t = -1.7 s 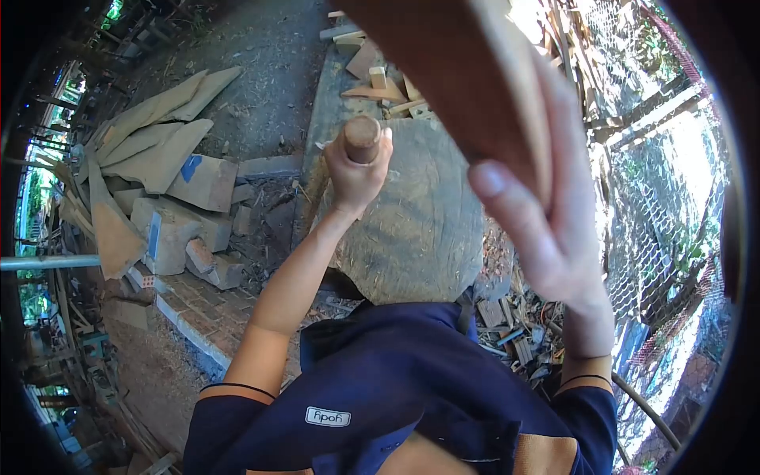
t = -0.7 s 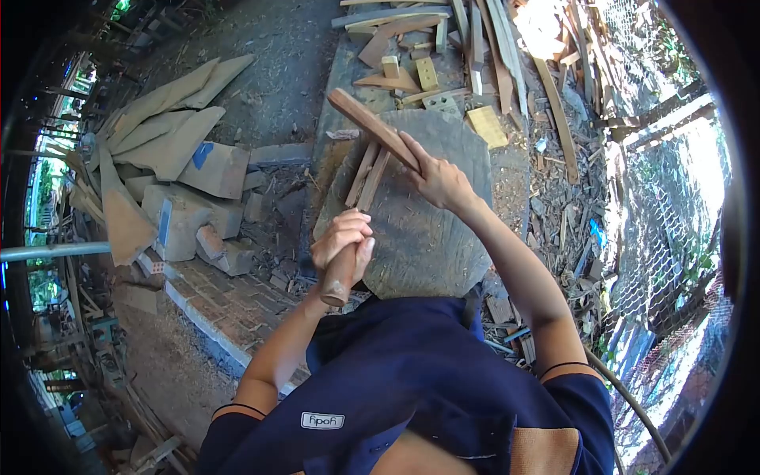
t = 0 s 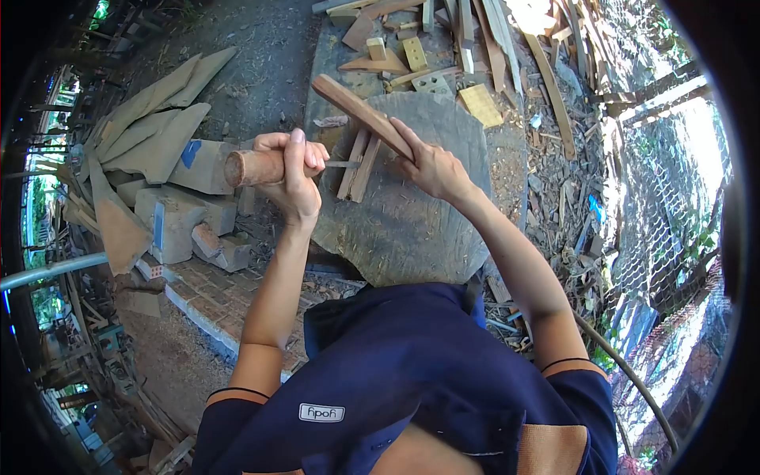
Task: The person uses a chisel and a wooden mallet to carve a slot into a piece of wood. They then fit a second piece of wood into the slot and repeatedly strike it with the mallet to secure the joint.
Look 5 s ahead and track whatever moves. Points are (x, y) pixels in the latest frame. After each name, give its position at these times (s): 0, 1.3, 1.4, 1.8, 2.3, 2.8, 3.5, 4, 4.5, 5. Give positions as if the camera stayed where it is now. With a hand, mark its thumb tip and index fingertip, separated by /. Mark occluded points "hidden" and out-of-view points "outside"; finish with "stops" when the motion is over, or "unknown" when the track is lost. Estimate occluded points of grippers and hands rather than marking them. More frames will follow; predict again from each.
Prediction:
chisel with round wooden handle: (283, 166) (335, 130) (344, 144) (340, 132) (324, 156) (281, 229) (287, 171) (305, 155) (281, 153) (298, 138)
long flat wooden mallet stick: (366, 118) (434, 45) (306, 121) (345, 98) (376, 81) (362, 133) (362, 131) (361, 131) (362, 132) (367, 125)
left hand: (297, 131)/(288, 141) (364, 116)/(353, 125) (371, 119)/(359, 114) (371, 109)/(358, 107) (356, 136)/(345, 147) (306, 200)/(295, 204) (321, 146)/(312, 157) (342, 132)/(328, 143) (308, 127)/(298, 143) (335, 120)/(324, 136)
right hand: (403, 162)/(399, 118) (460, 149)/outside (421, 192)/(399, 90) (433, 192)/(420, 106) (423, 146)/(418, 82) (408, 175)/(394, 131) (409, 177)/(395, 132) (407, 177)/(394, 130) (403, 177)/(396, 131) (398, 162)/(393, 121)

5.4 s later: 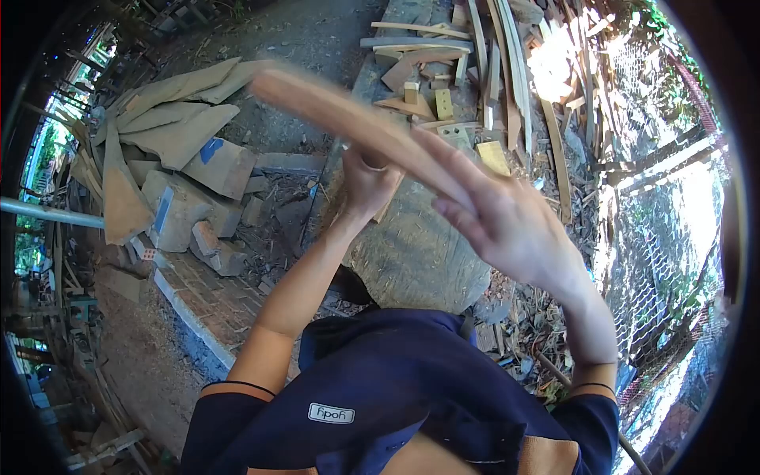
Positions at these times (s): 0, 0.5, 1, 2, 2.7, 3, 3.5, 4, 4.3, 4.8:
chisel with round wooden handle: (373, 159) (364, 172) (302, 212) (331, 172) (358, 148) (377, 153) (376, 167) (341, 250) (304, 202) (317, 195)
long flat wooden mallet stick: (362, 128) (412, 102) (388, 158) (388, 158) (452, 72) (350, 105) (384, 131) (387, 155) stops
left hand: (406, 144)/(401, 141) (396, 167)/(387, 173) (318, 184)/(312, 193) (363, 154)/(354, 162) (384, 142)/(374, 150) (403, 147)/(395, 142) (405, 154)/(395, 156) (371, 228)/(359, 231) (325, 181)/(319, 190) (344, 175)/(335, 185)
right hand: (447, 184)/(450, 93) (448, 176)/(443, 133) (413, 200)/(420, 168) (415, 202)/(420, 168) (469, 111)/(462, 52) (438, 208)/(431, 116) (451, 210)/(441, 138) (416, 205)/(415, 166) stops

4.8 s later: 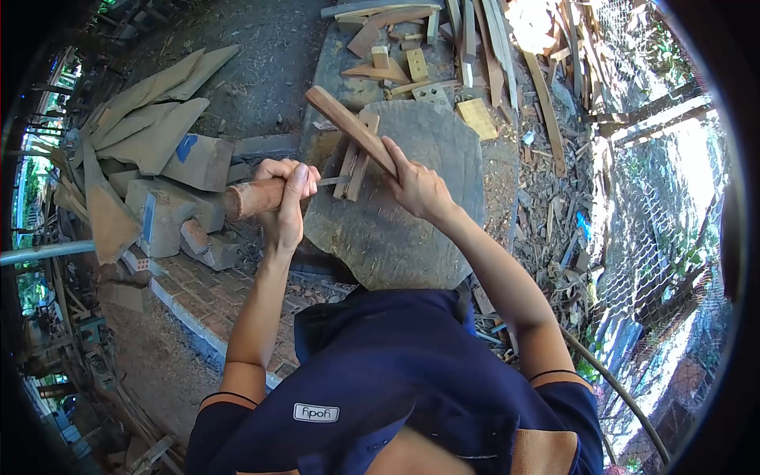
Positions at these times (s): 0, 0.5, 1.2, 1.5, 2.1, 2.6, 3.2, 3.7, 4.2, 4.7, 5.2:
chisel with round wooden handle: (274, 194) (298, 147) (362, 161) (319, 183) (261, 164) (283, 138) (286, 130) (332, 114) (315, 112) (334, 121) (302, 178)
long flat wooden mallet stick: (354, 129) (358, 122) (307, 128) (378, 108) (357, 132) (357, 135) (357, 134) (371, 99) (291, 63) (284, 86) (361, 122)
left hand: (300, 167)/(292, 179) (332, 132)/(321, 143) (384, 148)/(369, 156) (344, 158)/(337, 172) (261, 132)/(254, 145) (304, 107)/(294, 123) (310, 102)/(300, 117) (358, 99)/(345, 102) (346, 103)/(327, 92) (361, 107)/(342, 98) (339, 147)/(323, 158)
right hand: (391, 178)/(391, 137) (390, 156)/(388, 119) (423, 215)/(417, 111) (418, 175)/(421, 128) (392, 177)/(388, 136) (393, 179)/(389, 137) (393, 180)/(389, 135) (393, 148)/(398, 112) (397, 162)/(372, 52) (410, 138)/(404, 10) (397, 165)/(392, 125)

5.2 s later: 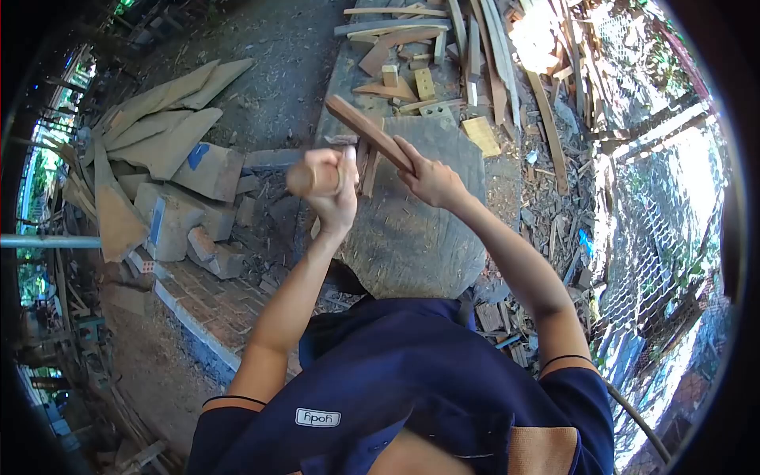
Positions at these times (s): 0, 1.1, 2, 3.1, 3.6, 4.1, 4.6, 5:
chisel with round wooden handle: (317, 179) (299, 157) (301, 147) (306, 120) (368, 128) (360, 130) (324, 204) (382, 255)
long flat wooden mallet stick: (372, 134) (370, 133) (369, 132) (312, 135) (428, 73) (377, 91) (371, 109) (366, 125)
left hand: (352, 153)/(337, 162) (326, 133)/(314, 145) (324, 124)/(315, 137) (342, 120)/(330, 118) (389, 122)/(375, 113) (382, 120)/(368, 112) (356, 175)/(340, 179) (408, 235)/(397, 243)
right hand: (404, 176)/(401, 138) (400, 176)/(400, 137) (401, 176)/(400, 137) (416, 189)/(376, 120) (458, 152)/(451, 31) (460, 173)/(444, 95) (407, 153)/(401, 110) (399, 167)/(397, 128)

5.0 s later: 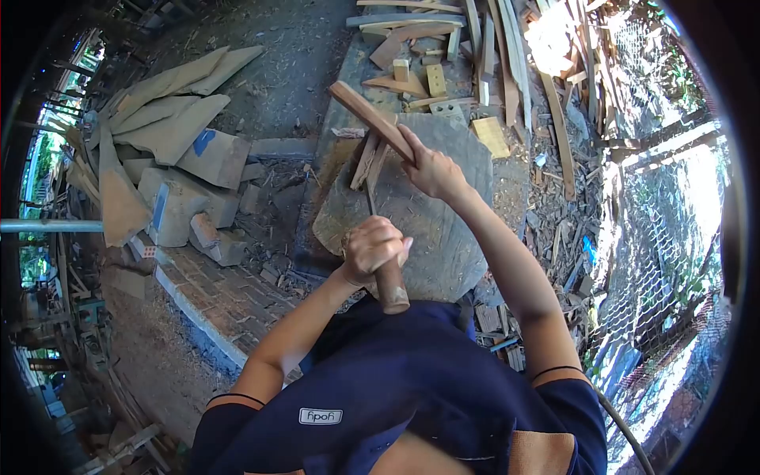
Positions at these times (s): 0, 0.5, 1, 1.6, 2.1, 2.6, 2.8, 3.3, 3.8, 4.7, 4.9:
chisel with round wooden handle: (382, 256) (293, 134) (282, 139) (287, 137) (288, 135) (299, 120) (307, 109) (319, 115) (294, 122) (330, 123) (373, 149)
long flat wooden mallet stick: (374, 121) (377, 122) (375, 121) (375, 120) (375, 121) (374, 122) (336, 51) (282, 57) (371, 114) (380, 112) (386, 110)
slotted wooden block: (372, 154) (374, 152) (374, 152) (374, 152) (374, 152) (374, 152) (374, 152) (374, 152) (373, 154) (381, 156) (385, 163)
left hand: (410, 237)/(399, 246) (284, 110)/(281, 113) (288, 107)/(269, 112) (276, 103)/(265, 117) (283, 104)/(258, 111) (306, 93)/(279, 103) (327, 94)/(294, 101) (346, 104)/(301, 101) (306, 95)/(278, 98) (347, 128)/(343, 129) (381, 163)/(377, 141)
right hand: (405, 165)/(405, 125) (407, 167)/(408, 128) (409, 169)/(406, 127) (407, 168)/(407, 128) (408, 168)/(408, 128) (407, 165)/(405, 126) (377, 102)/(377, 63) (340, 108)/outside (402, 153)/(401, 115) (403, 161)/(409, 124) (401, 160)/(411, 127)

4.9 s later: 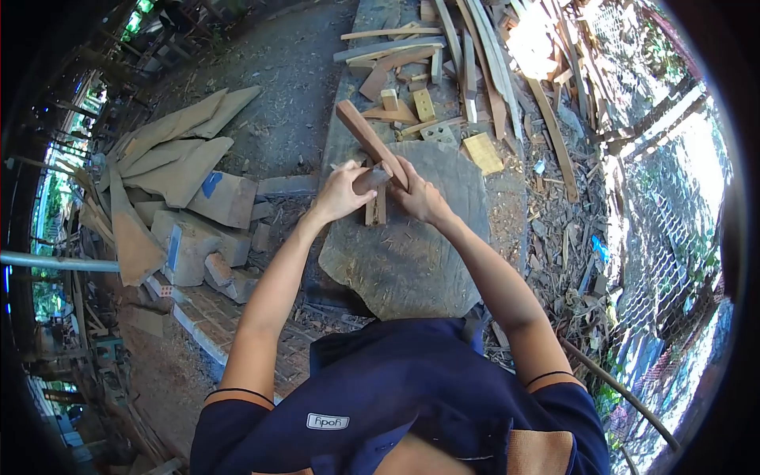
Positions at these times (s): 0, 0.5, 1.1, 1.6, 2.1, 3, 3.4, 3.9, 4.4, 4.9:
chisel with round wooden handle: (366, 182) (366, 182) (361, 209) (325, 130) (309, 131) (350, 132) (363, 135) (349, 123) (349, 137) (299, 152)
long flat wooden mallet stick: (374, 142) (376, 146) (377, 146) (377, 147) (377, 148) (393, 166) (387, 20) (312, 162) (324, 133) (371, 152)
left hand: (375, 194)/(369, 174) (372, 195)/(367, 174) (372, 221)/(363, 216) (325, 94)/(326, 108) (313, 101)/(295, 103) (375, 125)/(340, 118) (386, 131)/(349, 118) (371, 134)/(347, 126) (383, 141)/(368, 128) (302, 126)/(307, 138)
right hand: (394, 189)/(401, 156) (395, 192)/(403, 164) (396, 191)/(404, 164) (398, 192)/(405, 166) (398, 193)/(405, 166) (396, 194)/(403, 166) (366, 52)/outside (401, 188)/(356, 122) (412, 186)/(375, 116) (407, 194)/(402, 156)

